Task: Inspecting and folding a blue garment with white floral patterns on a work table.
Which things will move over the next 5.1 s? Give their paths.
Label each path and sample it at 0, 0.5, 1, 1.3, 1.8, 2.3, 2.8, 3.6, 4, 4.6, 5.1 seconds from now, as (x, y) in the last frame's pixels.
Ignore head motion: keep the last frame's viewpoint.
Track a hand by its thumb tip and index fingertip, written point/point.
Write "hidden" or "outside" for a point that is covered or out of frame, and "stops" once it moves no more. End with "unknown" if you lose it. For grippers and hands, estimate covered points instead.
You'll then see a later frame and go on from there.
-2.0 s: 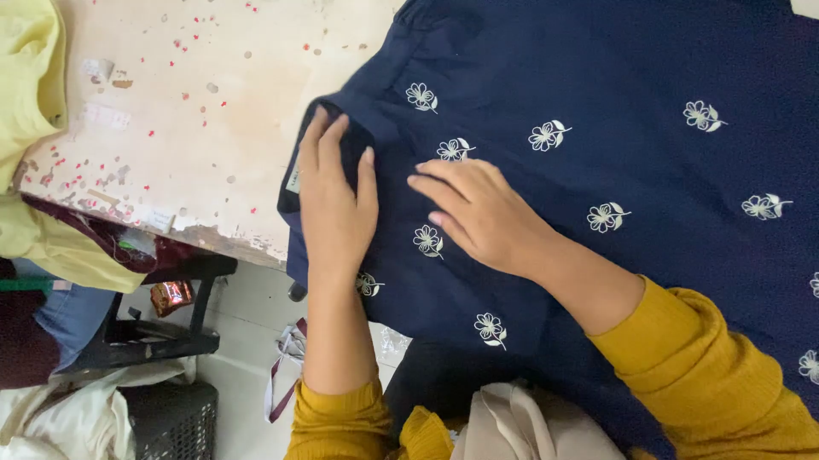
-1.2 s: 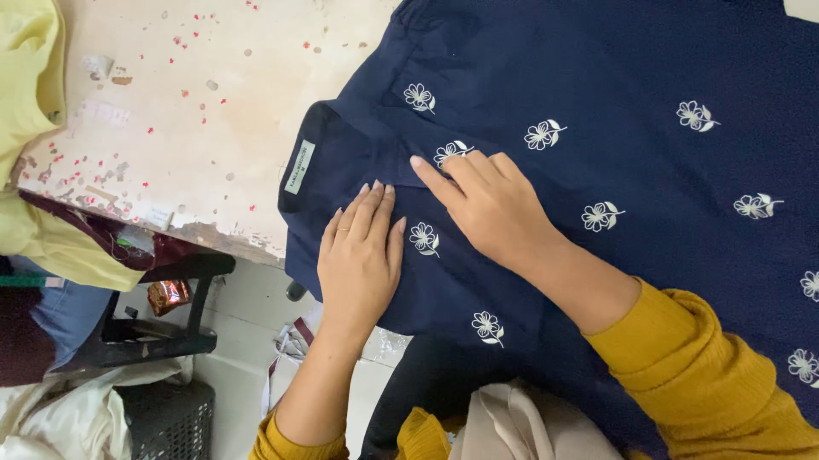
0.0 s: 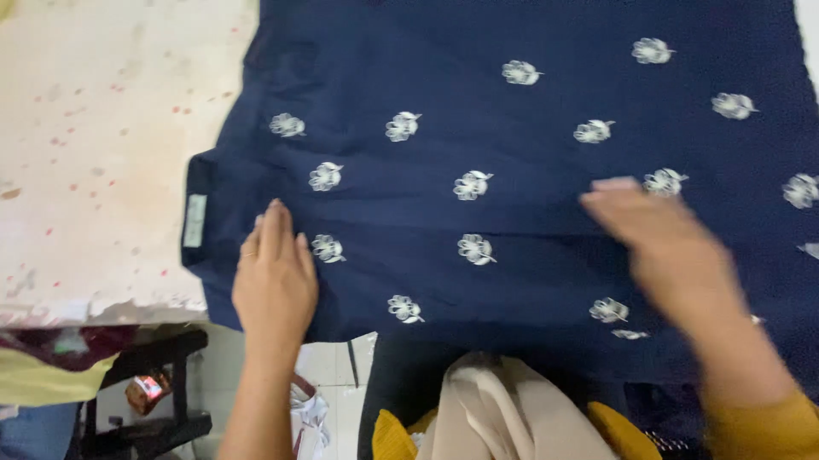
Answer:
navy blue shirt with white flowers: (499, 172) (527, 179) (493, 173) (503, 175) (501, 171) (505, 177) (505, 179) (510, 177) (547, 216) (579, 262) (578, 250)
left hand: (299, 238)/(282, 207) (299, 228)/(279, 220) (298, 232)/(278, 220) (298, 234)/(278, 220) (301, 235)/(277, 221) (290, 239)/(280, 234) (270, 229)/(274, 212) (350, 219)/(319, 170) (410, 245)/(397, 179) (526, 188)/(523, 143) (547, 220)/(538, 133)
right hand: (662, 256)/(591, 201) outside outside (818, 197)/outside outside outside (814, 202)/(798, 194) (703, 194)/(703, 142) (612, 134)/(600, 88) (633, 141)/(627, 97) (593, 52)/(592, 21)

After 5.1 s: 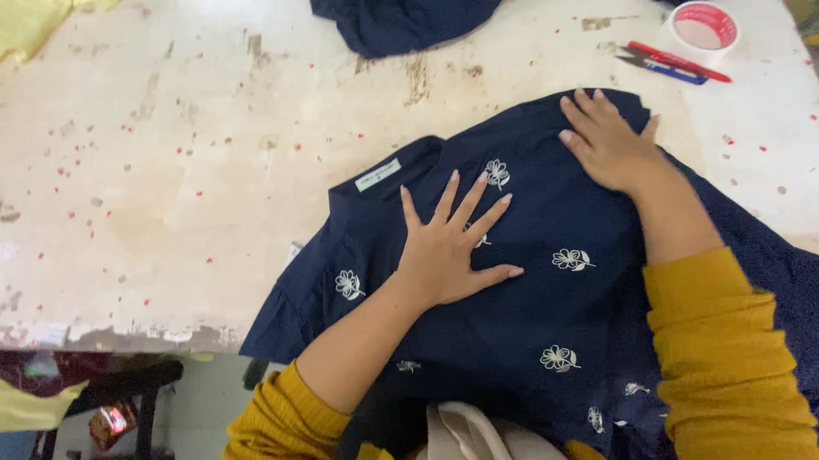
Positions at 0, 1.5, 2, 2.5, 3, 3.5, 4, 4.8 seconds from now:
navy blue shirt with white flowers: (550, 307) (531, 329) (611, 191) (478, 163) (469, 175) (474, 173) (455, 179) (466, 169)
left hand: (518, 277)/(510, 199) (257, 326)/(259, 319) (292, 72)/(287, 48) (285, 321)/(292, 318) (454, 316)/(455, 269) (401, 291)/(389, 246) (254, 252)/(231, 217) (256, 208)/(225, 179)
right hand: (562, 129)/(562, 102) (585, 125)/(586, 118) (796, 31)/(780, 28) (658, 328)/(650, 326) (462, 321)/(449, 269) (616, 257)/(637, 213) (613, 260)/(648, 210) (680, 209)/(706, 163)

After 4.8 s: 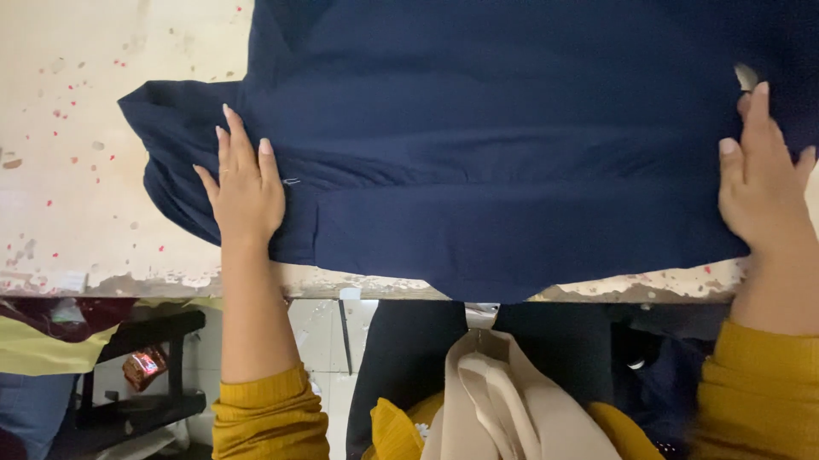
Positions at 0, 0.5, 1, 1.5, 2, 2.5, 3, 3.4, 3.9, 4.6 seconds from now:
navy blue shirt with white flowers: (493, 96) (497, 96) (490, 113) (461, 96) (466, 87) (473, 85) (432, 78) (334, 68) (281, 61) (286, 62)
left hand: (264, 142)/(229, 110) (397, 209)/(374, 153) (409, 260)/(387, 191) (354, 31)/(348, 12) (393, 7)/outside (356, 18)/outside (356, 183)/(369, 140) (408, 192)/(396, 137) (332, 126)/(330, 93) (339, 137)/(323, 94)
right hand: (729, 141)/(768, 86) (684, 196)/(708, 140) (664, 237)/(676, 186) (603, 9)/outside outside outside (693, 168)/(706, 123) (636, 170)/(603, 124) outside (787, 182)/(789, 205)

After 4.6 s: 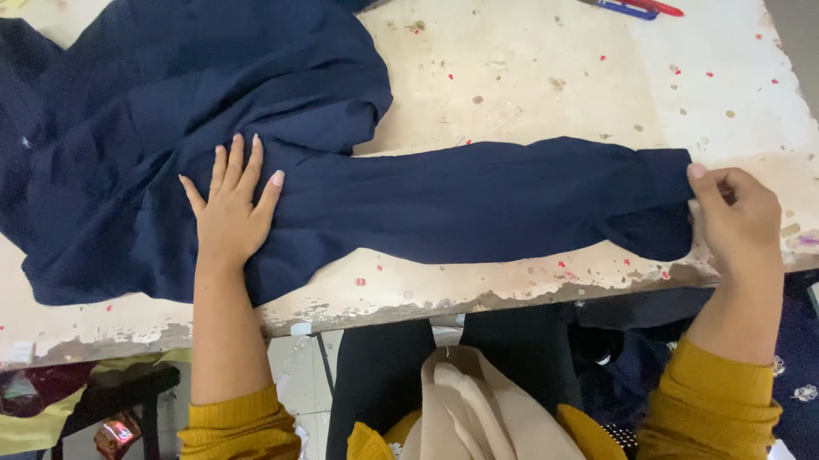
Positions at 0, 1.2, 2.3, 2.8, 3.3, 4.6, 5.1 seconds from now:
navy blue shirt with white flowers: (218, 115) (214, 114) (228, 110) (232, 114) (231, 113) (237, 114) (245, 120)
left hand: (278, 177)/(260, 139) (293, 151)/(289, 163) (306, 157)/(298, 163) (307, 156)/(299, 161) (307, 154)/(300, 160) (313, 155)/(303, 157) (338, 261)/(321, 200)
right hand: (688, 171)/(696, 191) (728, 155)/(741, 147) (686, 251)/(684, 213) (714, 189)/(707, 205) (684, 188)/(706, 176) (718, 215)/(697, 212) (721, 218)/(701, 211)

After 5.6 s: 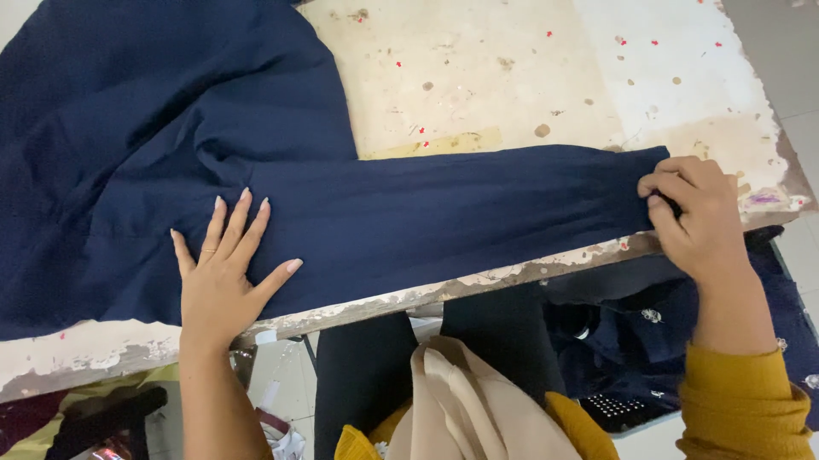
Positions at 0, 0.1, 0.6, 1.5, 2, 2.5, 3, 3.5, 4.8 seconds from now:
navy blue shirt with white flowers: (179, 121) (183, 122) (177, 122) (158, 149) (149, 160) (152, 140) (228, 117) (325, 119) (474, 112)
left hand: (295, 263)/(268, 203) (295, 263)/(268, 203) (295, 262)/(269, 203) (509, 336)/(485, 208) (485, 376)/(467, 377) (387, 298)/(361, 270) (209, 285)/(180, 265) (405, 322)/(368, 238) (210, 307)/(217, 272)
right hand: (653, 191)/(641, 195) (635, 196)/(640, 197) (627, 194)/(675, 190) (549, 292)/(577, 242) (559, 362)/(553, 381) (649, 189)/(706, 184) (681, 138)/(671, 109) (444, 260)/(422, 193) (599, 140)/(584, 100)

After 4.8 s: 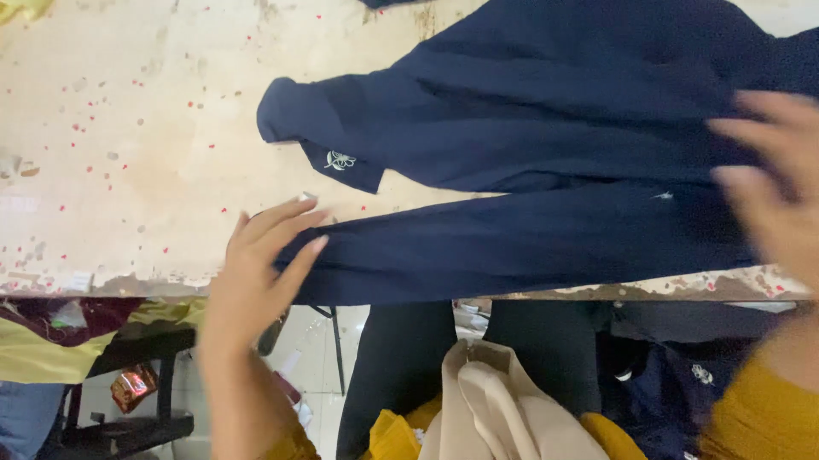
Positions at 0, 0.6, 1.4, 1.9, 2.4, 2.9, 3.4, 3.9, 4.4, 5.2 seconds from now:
left hand: (319, 245)/(329, 217) (244, 198)/(224, 189) (227, 254)/(238, 240) (251, 234)/(270, 220) (222, 220)/(263, 220) (271, 234)/(268, 228) (247, 230)/(271, 240) (259, 236)/(273, 229) (262, 205)/(258, 192) (261, 198)/(241, 212)
right hand: (725, 167)/(717, 126) (603, 127)/(602, 94) (602, 132)/(601, 99) stops

